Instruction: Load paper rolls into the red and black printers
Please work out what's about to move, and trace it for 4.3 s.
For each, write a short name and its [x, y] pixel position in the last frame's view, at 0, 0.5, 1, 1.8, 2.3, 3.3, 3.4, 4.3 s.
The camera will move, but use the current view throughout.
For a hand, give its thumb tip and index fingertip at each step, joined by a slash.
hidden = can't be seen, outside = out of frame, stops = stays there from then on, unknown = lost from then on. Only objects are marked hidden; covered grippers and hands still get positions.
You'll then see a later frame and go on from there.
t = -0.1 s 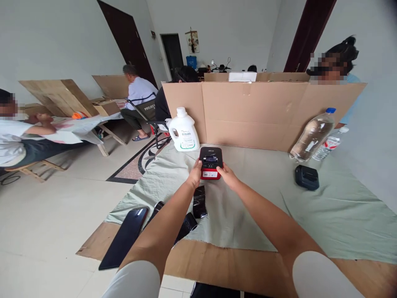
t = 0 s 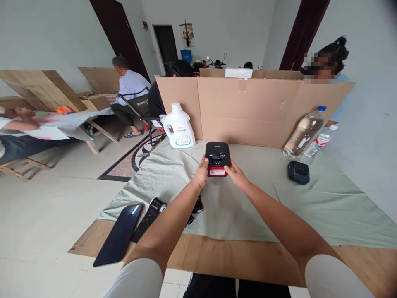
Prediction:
red and black printer: [217, 159] [257, 198] [256, 196] [257, 196] [262, 199] stops
black paper roll with wide tail: [198, 204] [198, 204] [198, 204] [198, 204] [198, 204] [198, 204] [198, 204] [240, 210]
black paper roll with white streaks: hidden hidden hidden [254, 191] [255, 191] [180, 183] [180, 184] hidden
left hand: [208, 157]/[209, 153] [244, 201]/[239, 191] [243, 198]/[243, 181] [242, 199]/[241, 176] [254, 191]/[255, 188] [195, 172]/[193, 170] [193, 175]/[191, 172] [237, 209]/[238, 205]
right hand: [224, 165]/[224, 157] [269, 219]/[270, 198] [273, 206]/[263, 200] [264, 214]/[264, 203] [275, 211]/[273, 196] [272, 209]/[271, 197] [272, 208]/[271, 197] [268, 207]/[272, 196]

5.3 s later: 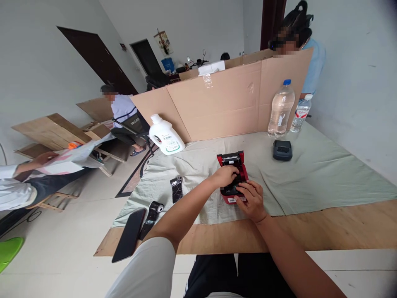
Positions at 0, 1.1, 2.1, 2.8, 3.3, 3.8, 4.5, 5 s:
red and black printer: [233, 181] [233, 180] [209, 163] [186, 161] stops
small black printer: [282, 150] [282, 150] [282, 150] [282, 150] [282, 150] [236, 187] [235, 191] [234, 191]
left hand: [236, 176]/[240, 176] [227, 190]/[226, 178] [202, 170]/[200, 162] [180, 165]/[171, 160] [236, 201]/[237, 187] [224, 194]/[228, 184] [226, 189]/[228, 177] [224, 192]/[229, 177]
right hand: [236, 195]/[235, 189] [232, 195]/[241, 180] [209, 176]/[221, 158] [208, 164]/[212, 152] [273, 156]/[286, 146] [232, 194]/[239, 179] [233, 200]/[232, 192] [234, 197]/[234, 191]

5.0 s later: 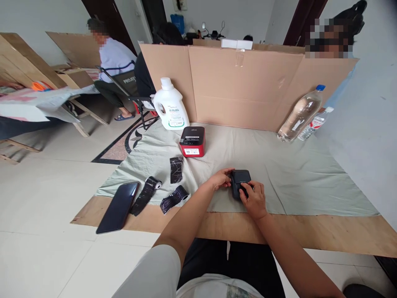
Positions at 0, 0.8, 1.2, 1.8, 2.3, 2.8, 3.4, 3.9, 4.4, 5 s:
black patterned paper roll: [174, 198] [174, 198] [174, 198] [174, 198] [174, 198] [174, 198] [206, 207] [242, 182] stops
small white roll with black tail: hidden hidden [241, 177] [243, 175] [245, 174] [185, 176] stops
left hand: [230, 182]/[236, 168] [233, 177]/[233, 176] [231, 175]/[235, 168] [245, 180]/[245, 179] [245, 179]/[243, 175] [183, 177]/[187, 173] [207, 205]/[212, 199] [243, 179]/[241, 175] [242, 179]/[240, 176] [235, 168]/[237, 161]
right hand: [242, 189]/[242, 184] [241, 189]/[247, 175] [237, 192]/[249, 175] [233, 197]/[252, 175] [232, 198]/[252, 175] [233, 196]/[251, 174] [234, 196]/[250, 174] [238, 192]/[252, 175] [244, 190]/[243, 183] [245, 192]/[245, 186]

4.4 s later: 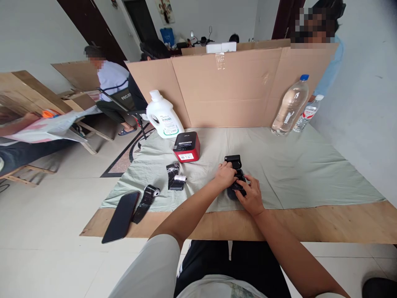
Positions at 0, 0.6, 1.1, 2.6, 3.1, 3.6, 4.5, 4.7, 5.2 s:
red and black printer: [187, 147] [187, 147] [187, 147] [187, 147] [186, 147] [227, 157] [232, 174] stops
small black printer: [235, 180] [235, 182] [237, 183] [287, 151] stops
left hand: [237, 178]/[235, 175] [225, 168]/[229, 161] [232, 183]/[235, 176] [226, 178]/[227, 170] [175, 144]/[178, 143] [218, 156]/[216, 150] [220, 177]/[224, 162] [221, 178]/[225, 164] [222, 176]/[223, 156]
right hand: [238, 188]/[237, 182] [238, 191]/[238, 185] [233, 191]/[238, 179] [265, 149]/[276, 139] [190, 156]/[193, 145] [236, 173]/[236, 157] [233, 188]/[233, 181] stops

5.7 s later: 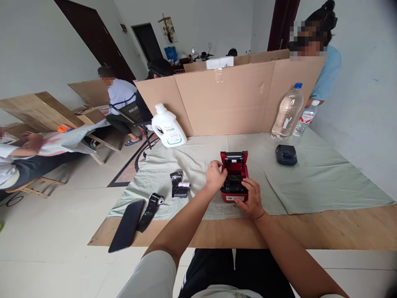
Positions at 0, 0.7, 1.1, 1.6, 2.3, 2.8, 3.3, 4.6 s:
black paper roll with wide tail: [234, 180] [235, 179] [199, 187] [194, 188] stops
black paper roll with white streaks: [177, 179] [177, 179] [177, 178] [178, 177] [223, 192] [235, 181] [236, 180] [233, 185]
left hand: [227, 170]/[225, 164] [236, 179]/[236, 175] [202, 180]/[204, 177] [182, 176]/[182, 169] [227, 188]/[234, 183] [235, 178]/[239, 172] [235, 177]/[239, 171] [224, 166]/[227, 157]

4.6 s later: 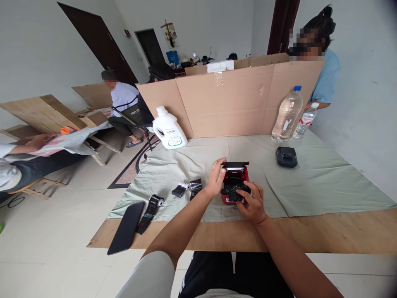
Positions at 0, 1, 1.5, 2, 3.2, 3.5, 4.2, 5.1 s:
red and black printer: [235, 182] [237, 182] [198, 153] [190, 155] stops
small black printer: [286, 156] [286, 156] [286, 156] [286, 156] [241, 178] [241, 184] stops
left hand: [224, 168]/[228, 159] [223, 183]/[220, 175] [189, 151]/[189, 147] unknown
right hand: [240, 198]/[238, 192] [236, 200]/[249, 181] [200, 166]/[206, 150] unknown

